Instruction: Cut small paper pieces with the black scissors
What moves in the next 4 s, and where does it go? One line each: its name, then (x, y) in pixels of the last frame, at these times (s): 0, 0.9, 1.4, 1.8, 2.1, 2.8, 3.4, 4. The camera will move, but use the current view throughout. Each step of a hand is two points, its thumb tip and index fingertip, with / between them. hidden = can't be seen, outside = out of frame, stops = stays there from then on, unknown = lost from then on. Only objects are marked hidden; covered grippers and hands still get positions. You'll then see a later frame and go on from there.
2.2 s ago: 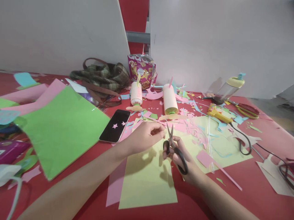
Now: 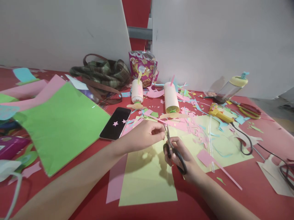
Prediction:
black-handled scissors: (172, 147) (174, 143) (176, 142) (178, 142) (180, 141) (176, 141) (173, 145) (174, 144)
small yellow paper piece: (165, 133) (164, 144) (168, 151) (169, 148) (171, 146) (169, 135) (169, 131) (170, 131)
left hand: (163, 134)/(160, 141) (162, 142)/(160, 149) (164, 153)/(160, 157) (166, 147)/(165, 153) (170, 146)/(167, 153) (168, 136)/(166, 143) (167, 133)/(167, 139) (169, 133)/(168, 141)
right hand: (172, 154)/(170, 147) (172, 150)/(177, 144) (169, 153)/(179, 142) (170, 150)/(180, 141) (172, 146)/(182, 140) (173, 147)/(179, 141) (175, 153)/(174, 145) (175, 150)/(175, 145)

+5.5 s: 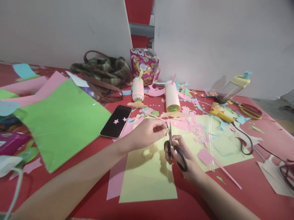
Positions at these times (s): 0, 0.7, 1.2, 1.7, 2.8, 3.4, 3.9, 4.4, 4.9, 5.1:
black-handled scissors: (172, 144) (170, 146) (179, 140) (178, 142) (182, 139) (172, 143) stops
small yellow paper piece: (168, 130) (164, 132) (167, 145) (168, 150) (171, 144) (168, 126) (169, 129) (170, 130) (169, 129) (167, 131)
left hand: (166, 131)/(163, 137) (163, 131)/(160, 137) (164, 144)/(163, 151) (164, 152)/(165, 157) (170, 144)/(169, 151) (166, 128)/(166, 134) (168, 131)/(166, 138) (169, 131)/(168, 138) (167, 131)/(166, 138) (166, 131)/(164, 138)
right hand: (174, 150)/(173, 146) (170, 151)/(172, 147) (172, 147)/(181, 140) (169, 152)/(179, 141) (173, 144)/(182, 138) (176, 154)/(174, 144) (178, 155)/(175, 144) (178, 151)/(175, 144) (176, 150)/(175, 146) (175, 150)/(173, 146)

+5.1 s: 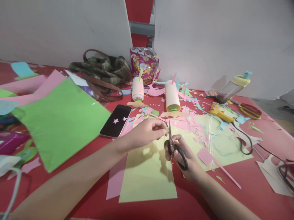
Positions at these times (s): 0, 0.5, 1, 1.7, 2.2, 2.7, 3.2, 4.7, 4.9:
black-handled scissors: (172, 143) (174, 142) (178, 141) (183, 138) (178, 139) (173, 144) stops
small yellow paper piece: (167, 130) (166, 136) (169, 150) (172, 145) (170, 134) (169, 129) (170, 130) (169, 130) (168, 131)
left hand: (166, 131)/(164, 138) (165, 135)/(163, 142) (165, 152)/(161, 155) (171, 148)/(169, 154) (170, 135)/(169, 143) (169, 131)/(169, 137) (168, 132)/(167, 140) (168, 132)/(168, 138) (167, 132)/(165, 139)
right hand: (175, 150)/(174, 146) (173, 148)/(177, 142) (170, 149)/(180, 141) (173, 146)/(183, 138) (175, 145)/(180, 140) (174, 151)/(175, 143) (175, 152)/(175, 144) (174, 150)/(173, 146) (174, 151)/(173, 147)

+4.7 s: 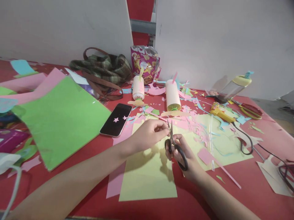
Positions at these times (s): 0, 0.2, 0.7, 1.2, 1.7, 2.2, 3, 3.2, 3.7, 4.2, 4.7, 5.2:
black-handled scissors: (173, 143) (173, 144) (171, 147) (177, 141) (178, 142) (181, 139) (175, 142) (173, 143) (173, 143) (174, 143) (173, 144) (170, 148)
small yellow paper piece: (170, 130) (168, 130) (166, 132) (167, 144) (169, 149) (169, 147) (168, 127) (169, 129) (170, 130) (169, 130) (168, 130) (164, 134)
left hand: (169, 131)/(168, 138) (167, 131)/(166, 139) (164, 132)/(160, 138) (165, 144)/(164, 152) (165, 152)/(162, 156) (165, 147)/(166, 154) (167, 128)/(165, 136) (166, 131)/(165, 138) (166, 132)/(166, 139) (168, 131)/(167, 138) (166, 132)/(164, 139) (161, 133)/(161, 141)
right hand: (175, 150)/(174, 145) (174, 151)/(174, 146) (172, 153)/(173, 147) (173, 147)/(180, 141) (170, 151)/(180, 141) (172, 146)/(182, 139) (174, 151)/(176, 140) (174, 154)/(174, 143) (176, 152)/(174, 142) (176, 150)/(173, 142) (174, 151)/(172, 144) (169, 152)/(170, 146)

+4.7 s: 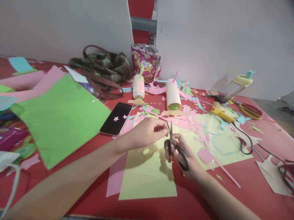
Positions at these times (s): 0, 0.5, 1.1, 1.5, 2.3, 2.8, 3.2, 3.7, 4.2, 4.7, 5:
black-handled scissors: (173, 143) (171, 147) (174, 140) (178, 140) (183, 138) (182, 138) (182, 138) (184, 138) (173, 141) stops
small yellow paper piece: (169, 130) (164, 133) (163, 141) (168, 148) (172, 144) (172, 145) (172, 144) (173, 142) (167, 125) (168, 129) (169, 129)
left hand: (166, 131)/(164, 139) (161, 133)/(161, 140) (160, 138)/(160, 145) (165, 150)/(161, 155) (171, 146)/(168, 151) (171, 147)/(167, 153) (170, 145)/(168, 151) (172, 145)/(169, 151) (166, 127)/(165, 133) (165, 130)/(166, 137) (166, 130)/(166, 137)
right hand: (175, 150)/(172, 143) (169, 151)/(171, 145) (171, 146)/(177, 141) (171, 148)/(180, 139) (173, 144)/(183, 136) (173, 144)/(183, 136) (174, 144)/(183, 136) (174, 144)/(184, 136) (173, 147)/(175, 142) (175, 151)/(174, 143) (175, 149)/(174, 144)

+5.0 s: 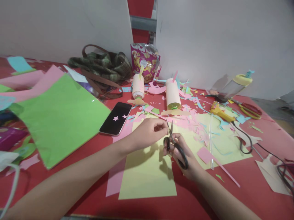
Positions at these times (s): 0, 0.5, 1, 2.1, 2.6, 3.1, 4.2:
black-handled scissors: (172, 141) (173, 141) (172, 143) (178, 140) (177, 141) (180, 139) (174, 142)
small yellow paper piece: (169, 129) (169, 129) (167, 130) (168, 147) (169, 148) (171, 144) (170, 130)
left hand: (166, 130)/(165, 137) (167, 129)/(166, 137) (164, 130)/(163, 137) (163, 148)/(163, 155) (166, 147)/(165, 153) (169, 145)/(167, 152) (169, 131)/(169, 137)
right hand: (175, 149)/(174, 143) (174, 147)/(174, 143) (172, 149)/(172, 145) (171, 148)/(181, 139) (169, 149)/(179, 139) (172, 145)/(182, 138) (176, 150)/(176, 142)

